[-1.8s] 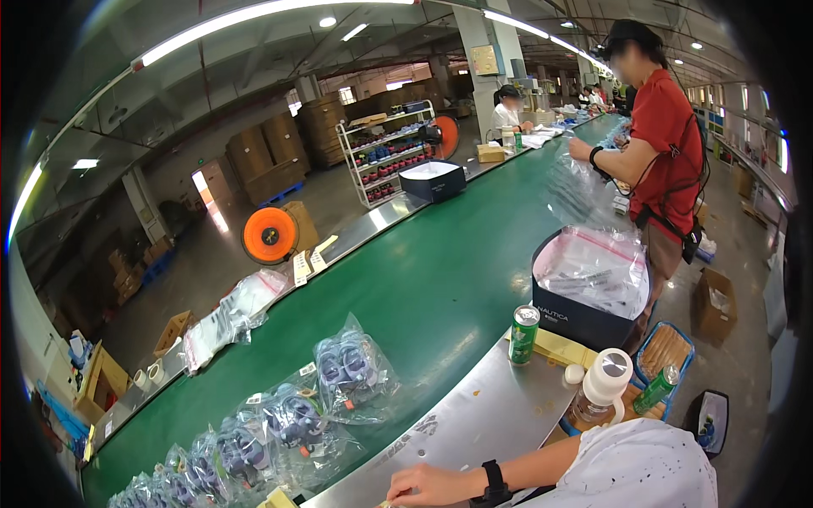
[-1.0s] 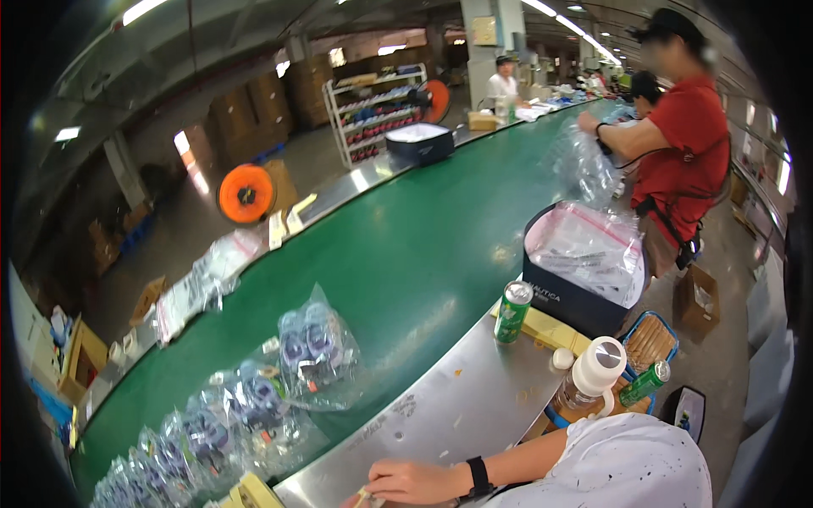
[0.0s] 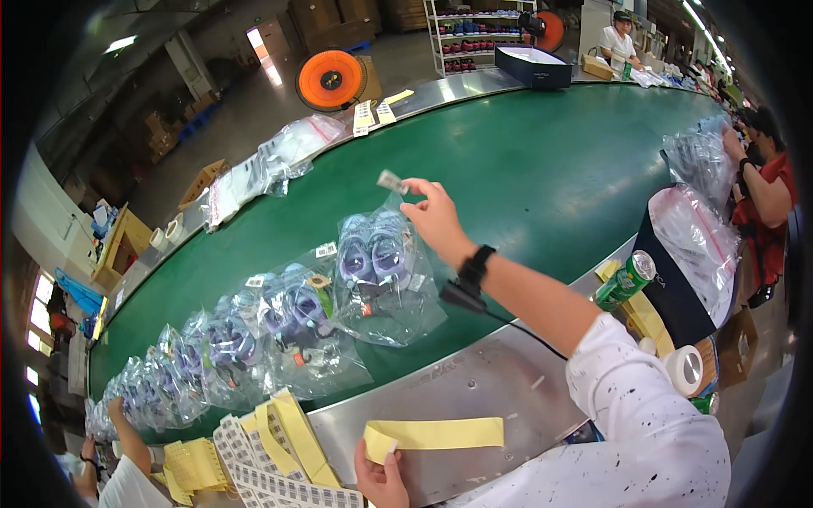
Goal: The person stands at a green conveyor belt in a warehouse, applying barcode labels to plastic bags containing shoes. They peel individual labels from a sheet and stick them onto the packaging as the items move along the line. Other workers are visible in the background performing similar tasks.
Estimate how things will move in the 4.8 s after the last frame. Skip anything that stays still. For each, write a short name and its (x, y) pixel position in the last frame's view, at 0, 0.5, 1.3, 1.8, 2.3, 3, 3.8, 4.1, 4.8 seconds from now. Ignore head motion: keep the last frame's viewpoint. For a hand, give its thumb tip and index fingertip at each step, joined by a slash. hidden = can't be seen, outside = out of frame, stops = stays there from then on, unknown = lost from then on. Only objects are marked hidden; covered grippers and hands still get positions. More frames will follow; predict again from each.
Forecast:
yellow label backing strip: (432, 434) (435, 443) (440, 439) (443, 436) (445, 437) (466, 439) outside outside outside
bagged pair of blue shoes: (380, 267) (376, 269) (368, 275) (362, 276) (355, 282) (326, 277) stops
small barcode label: (393, 183) (426, 182) (421, 201) (402, 212) (395, 231) (367, 224) stops
left hand: (393, 455)/(373, 440) (398, 463)/(375, 448) (404, 462)/(383, 448) (406, 461)/(384, 445) (406, 461)/(385, 445) (409, 448)/(409, 438) outside outside outside
right hand: (406, 205)/(408, 185) (425, 211)/(431, 189) (414, 232)/(425, 208) (406, 208)/(411, 207) (401, 229)/(407, 219) (507, 333)/(492, 337) (495, 325)/(476, 323) stops

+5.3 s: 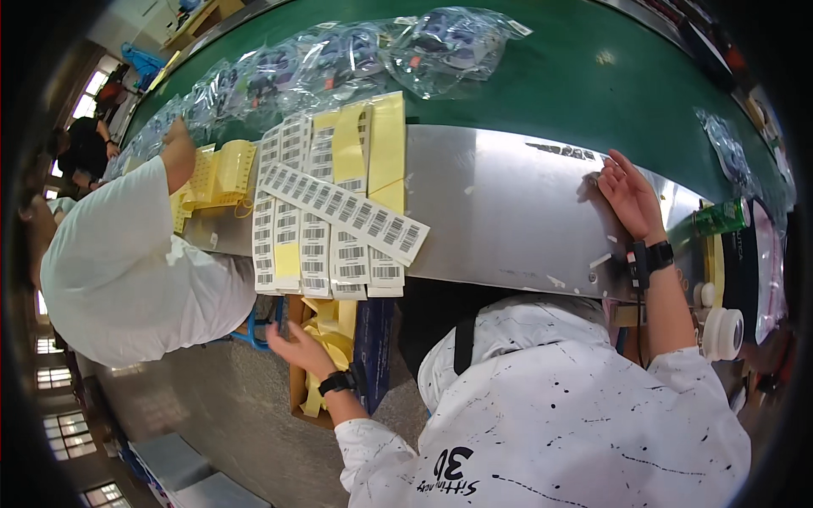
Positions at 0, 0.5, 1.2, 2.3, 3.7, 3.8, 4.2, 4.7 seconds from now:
strip of barcode labels: (346, 211) (332, 214) hidden (549, 144) hidden hidden hidden (513, 188)
left hand: (288, 323)/(273, 324) (418, 247)/(402, 230) (392, 232)/(390, 238) (589, 281)/(583, 280) (589, 171)/(580, 168) (579, 170)/(574, 166) (569, 168)/(562, 165) (564, 187)/(554, 173)
right hand: (629, 164)/(611, 153) (619, 165)/(606, 158) (591, 168)/(580, 165) (559, 167)/(543, 161) (584, 173)/(572, 166) (582, 173)/(570, 169) (577, 175)/(571, 171) (558, 183)/(556, 182)

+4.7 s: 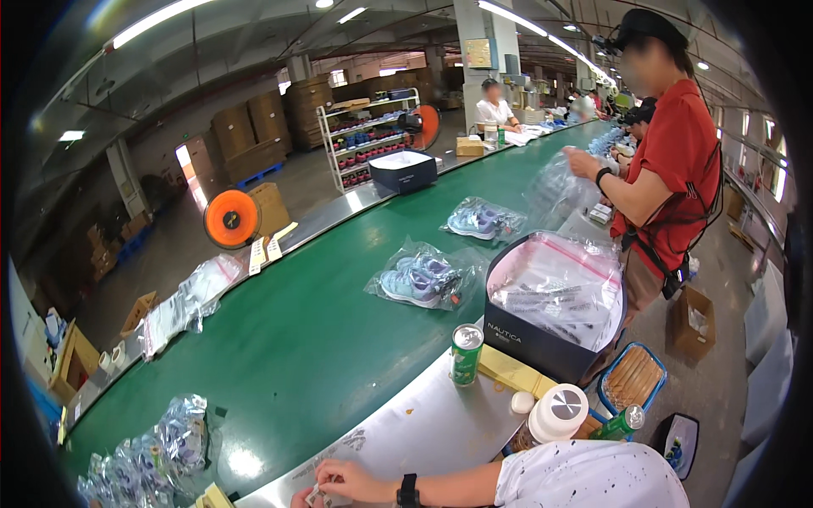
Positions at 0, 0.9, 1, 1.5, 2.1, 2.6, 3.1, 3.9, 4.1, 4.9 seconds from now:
strip of barcode labels: (316, 498) outside outside outside outside outside outside outside outside outside
bagged pair of blue shoes: (422, 278) (422, 278) (422, 278) (422, 278) (422, 278) (422, 278) (386, 296) (309, 364) (288, 389) (235, 408)
small barcode label: hidden (345, 395) (343, 395) (354, 398) (340, 411) (343, 415) (331, 276) hidden hidden (324, 304)
left hand: (318, 498)/(311, 490) (295, 494)/(292, 483) (295, 495)/(294, 485) (302, 496)/(295, 484) (296, 503)/(291, 493) (290, 505)/(291, 496) outside/(285, 498) (296, 507)/(290, 495) (298, 507)/(292, 496) outside/(296, 499)
right hand: (325, 486)/(325, 484) (349, 445)/(351, 414) (348, 444)/(351, 411) (355, 444)/(361, 413) (353, 449)/(350, 426) (352, 453)/(350, 427) (334, 309)/(329, 279) (314, 369)/(317, 327) (298, 386)/(295, 342) (320, 336)/(329, 313)

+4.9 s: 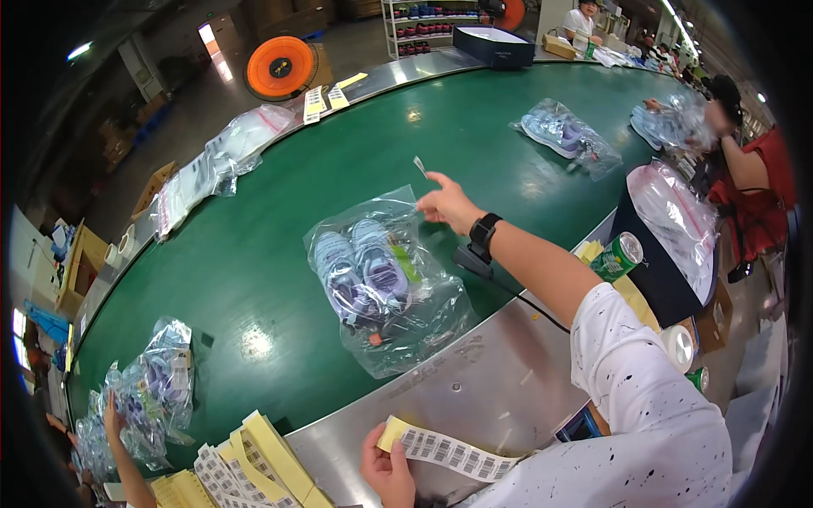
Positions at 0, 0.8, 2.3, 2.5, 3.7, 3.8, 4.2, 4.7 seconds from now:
strip of barcode labels: (447, 452) (443, 450) hidden hidden (474, 463) (483, 467) (467, 468) (452, 442)
bagged pair of blue shoes: (565, 135) (565, 135) (540, 148) (487, 180) (359, 275) stops
small barcode label: (419, 165) (380, 207) (311, 229) stops
small barcode label: hidden hidden hidden hidden hidden hidden (401, 451) (394, 349)
left hand: (399, 442)/(385, 426) (400, 444)/(385, 427) (389, 454)/(379, 442) (390, 442)/(386, 428) (401, 467)/(397, 454) (416, 460)/(409, 444) (406, 453)/(400, 443) (387, 444)/(367, 426)
right hand: (419, 203)/(428, 177) (388, 200)/(387, 200) (517, 153)/(518, 153) (445, 179)/(446, 171) (421, 446)/(426, 441) (429, 440)/(430, 430) (419, 440)/(413, 436) (413, 321)/(409, 316)

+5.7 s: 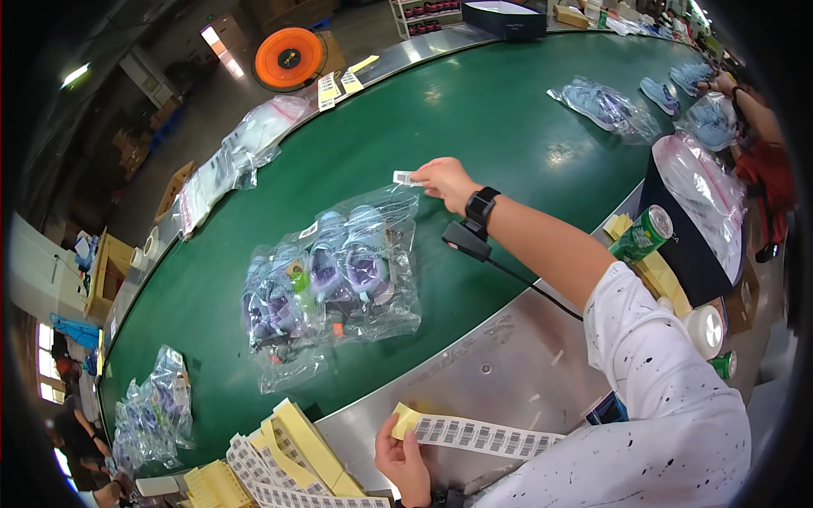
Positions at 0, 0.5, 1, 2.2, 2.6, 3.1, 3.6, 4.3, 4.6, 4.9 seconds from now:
strip of barcode labels: (480, 437) (478, 436) (471, 436) (523, 443) (503, 444) (480, 444) (457, 444) stops
bagged pair of blue shoes: (361, 267) (361, 267) (324, 255) (287, 293) stops
bagged pair of blue shoes: (606, 108) (606, 108) (606, 108) (606, 108) (606, 108) (606, 108) (606, 108) (389, 232) stops
small barcode label: (406, 178) (405, 195) (336, 192) hidden hidden hidden hidden hidden hidden hidden
small barcode label: hidden hidden hidden hidden hidden hidden hidden (437, 141) (440, 135) (406, 157)
left hand: (411, 433)/(396, 415) (413, 431)/(402, 414) (397, 438)/(384, 422) (376, 452)/(365, 435) (423, 470)/(421, 457) (440, 469)/(437, 454) (395, 433)/(374, 416) (405, 437)/(388, 425) stops
right hand: (411, 176)/(417, 174) (434, 186)/(442, 168) (344, 219)/(345, 211) (379, 349)/(378, 343) (439, 463)/(449, 451) (463, 458)/(468, 451) (467, 256)/(462, 244) (428, 172)/(442, 147) (443, 144)/(449, 133) (413, 152)/(417, 151)

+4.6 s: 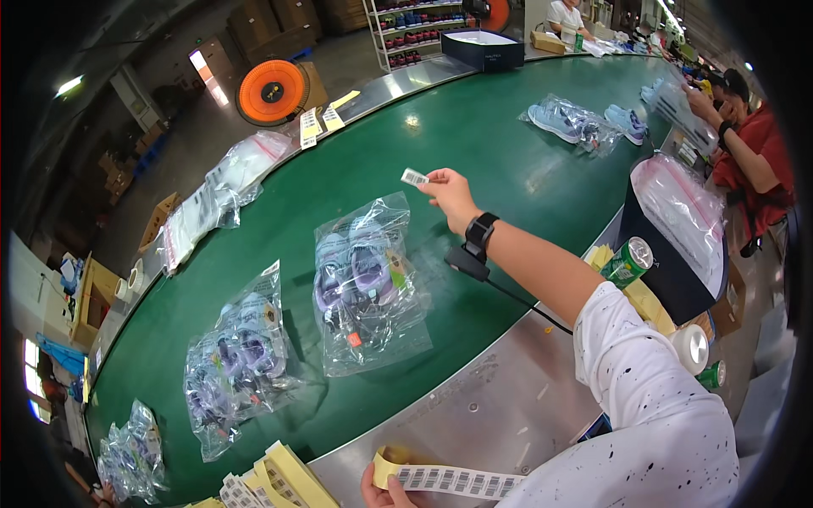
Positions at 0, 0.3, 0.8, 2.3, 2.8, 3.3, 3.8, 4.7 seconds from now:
strip of barcode labels: (450, 481) (449, 481) (445, 479) hidden hidden (491, 476) (460, 460) (464, 457)
bagged pair of blue shoes: (363, 279) (363, 279) (352, 289) (318, 331) stops
bagged pair of blue shoes: (568, 124) (568, 124) (568, 124) (568, 124) (568, 124) (568, 124) (375, 282) (368, 291)
small barcode label: (414, 178) (381, 202) (381, 211) (351, 240) stops
small barcode label: hidden hidden hidden hidden hidden hidden (417, 182) (396, 206)
left hand: (394, 477)/(377, 465) (394, 477)/(378, 466) (393, 479)/(375, 468) (389, 477)/(366, 463) (436, 475)/(437, 463) (446, 464)/(419, 444) (405, 458)/(387, 445) (410, 461)/(391, 446)
right hand: (418, 187)/(423, 175) (387, 197)/(392, 196) (390, 209)/(389, 198) (366, 372)/(372, 364) (454, 459)/(453, 452) (464, 451)/(463, 449) (407, 211)/(423, 182) (401, 203)/(407, 202)

